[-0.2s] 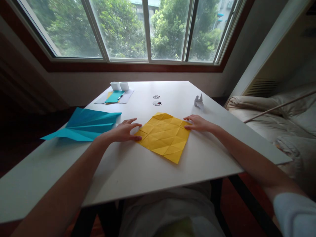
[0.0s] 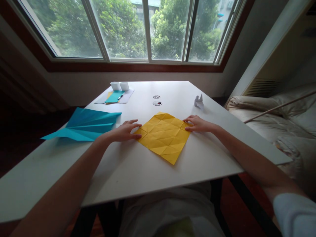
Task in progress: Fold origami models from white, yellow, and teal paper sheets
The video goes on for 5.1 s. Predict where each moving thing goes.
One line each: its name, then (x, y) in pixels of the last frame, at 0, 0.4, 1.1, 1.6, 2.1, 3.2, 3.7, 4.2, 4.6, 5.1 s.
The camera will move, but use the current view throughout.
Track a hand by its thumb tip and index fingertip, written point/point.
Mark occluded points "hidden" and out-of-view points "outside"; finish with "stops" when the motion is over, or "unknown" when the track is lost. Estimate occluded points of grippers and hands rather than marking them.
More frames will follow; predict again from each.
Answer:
yellow origami paper: (164, 134) (164, 134) (163, 129) (164, 136) (166, 138) (163, 137) (163, 136) (168, 127) (166, 129) (162, 134)
left hand: (142, 136)/(142, 126) (145, 135)/(143, 126) (138, 129)/(139, 127) (137, 128)/(142, 130) (167, 144)/(165, 129) (147, 137)/(142, 126) (144, 129)/(141, 124) (150, 131)/(149, 130) (156, 141)/(157, 142) (145, 129)/(146, 127)
right hand: (185, 129)/(183, 122) (186, 128)/(184, 122) (188, 125)/(186, 125) (188, 124)/(183, 126) (168, 140)/(164, 128) (183, 137)/(177, 128) (182, 124)/(180, 126) (186, 118)/(184, 114) (183, 130)/(179, 127) (179, 132)/(177, 130)

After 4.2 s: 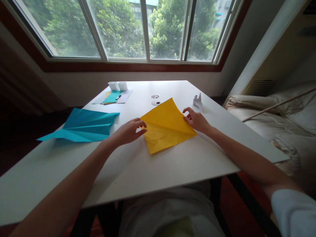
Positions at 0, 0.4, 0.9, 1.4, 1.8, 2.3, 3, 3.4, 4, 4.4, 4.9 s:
yellow origami paper: (166, 127) (165, 129) (161, 134) (163, 135) (164, 135) (163, 130) (166, 136) (166, 138) (165, 138) (160, 137) (157, 136)
left hand: (148, 131)/(147, 130) (155, 141)/(156, 142) (143, 129)/(145, 127) (142, 130)/(141, 122) (143, 130)/(141, 129) (140, 127)/(139, 125) (137, 131)/(141, 134) (164, 142)/(164, 129) (153, 141)/(142, 129) (147, 138)/(132, 126) (144, 137)/(134, 124)
right hand: (184, 118)/(183, 113) (182, 130)/(178, 126) (178, 132)/(176, 129) (183, 131)/(179, 121) (184, 132)/(182, 123) (185, 126)/(186, 125) (192, 125)/(184, 127) (167, 141)/(162, 130) (176, 138)/(174, 124) (181, 138)/(175, 126) (180, 134)/(177, 135)

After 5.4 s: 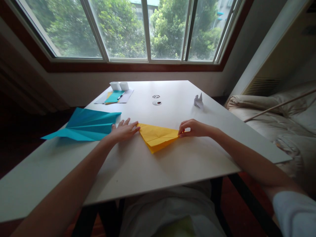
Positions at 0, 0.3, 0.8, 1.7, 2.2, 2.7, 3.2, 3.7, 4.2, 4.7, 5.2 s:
yellow origami paper: (158, 136) (161, 138) (163, 132) (165, 130) (164, 127) (163, 127) (163, 130) (163, 129) (167, 144) (170, 123) (166, 121)
left hand: (140, 127)/(137, 122) (137, 125)/(137, 121) (140, 124)/(136, 125) (147, 121)/(144, 111) (151, 128)/(151, 124) (151, 126)/(151, 121) (150, 127)/(151, 121) (150, 127)/(151, 120) (155, 134)/(160, 127) (144, 115)/(147, 115) (151, 125)/(150, 118)
right hand: (181, 137)/(180, 137) (181, 133)/(180, 134) (183, 125)/(180, 118) (181, 125)/(178, 123) (181, 123)/(177, 121) (181, 123)/(177, 120) (181, 123)/(177, 120) (185, 113)/(179, 113) (176, 122)/(170, 115) (187, 111)/(186, 108) (183, 114)/(182, 109)

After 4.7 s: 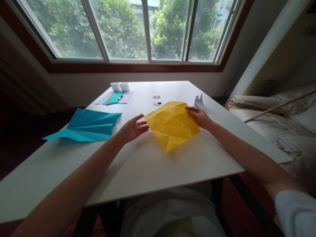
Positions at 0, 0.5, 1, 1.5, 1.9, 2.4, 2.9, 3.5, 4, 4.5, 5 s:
yellow origami paper: (171, 124) (166, 121) (163, 120) (164, 127) (166, 138) (163, 128) (169, 131) (166, 137) (166, 134) stops
left hand: (145, 115)/(147, 115) (152, 126)/(151, 119) (152, 122)/(151, 115) (155, 122)/(153, 119) (160, 124)/(161, 120) (155, 124)/(152, 122) (161, 139)/(166, 138) (161, 138)/(165, 136) (154, 134)/(155, 130) (154, 135)/(155, 130) (153, 135)/(155, 137)
right hand: (187, 112)/(186, 109) (184, 115)/(182, 110) (181, 116)/(178, 113) (179, 116)/(178, 116) (174, 124)/(172, 121) (175, 120)/(172, 118) (177, 124)/(175, 119) (175, 135)/(168, 134) (178, 130)/(174, 126) (180, 131)/(175, 127) (178, 132)/(175, 134)

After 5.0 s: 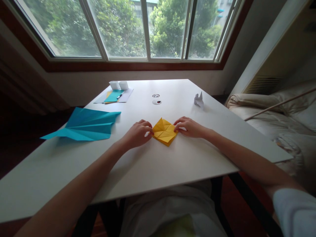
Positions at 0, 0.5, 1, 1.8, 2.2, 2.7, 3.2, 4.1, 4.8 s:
yellow origami paper: (164, 132) (165, 132) (164, 132) (165, 132) (164, 130) (165, 118) (165, 135) stops
left hand: (152, 134)/(155, 136) (166, 142)/(163, 137) (156, 135)/(150, 133) (157, 132)/(153, 123) (157, 133)/(157, 124) (155, 125)/(154, 121) (149, 136)/(158, 136) (152, 133)/(153, 136) (154, 136)/(164, 136)
right hand: (178, 130)/(175, 133) (171, 139)/(168, 132) (177, 133)/(176, 131) (177, 133)/(174, 127) (176, 133)/(174, 125) (177, 122)/(175, 117) (181, 131)/(174, 132) (176, 132)/(175, 133) (176, 132)/(167, 134)

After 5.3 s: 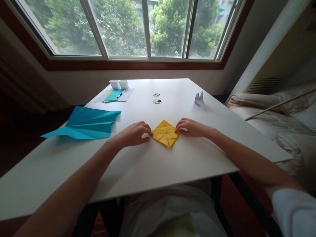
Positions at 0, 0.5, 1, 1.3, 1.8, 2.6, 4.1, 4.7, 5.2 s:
left hand: (150, 139)/(154, 138) (156, 138)/(159, 137) (154, 127)/(157, 125) (153, 129)/(158, 129) (158, 136)/(162, 135) (155, 135)/(159, 124) (157, 135)/(160, 133) (160, 139)/(161, 136) (159, 138)/(165, 133)
right hand: (181, 131)/(176, 134) (175, 135)/(169, 137) (170, 136)/(164, 133) (169, 137)/(163, 133) (170, 138)/(164, 135) (171, 137)/(165, 134) (177, 130)/(173, 127) (178, 130)/(172, 131) (174, 132)/(167, 131)

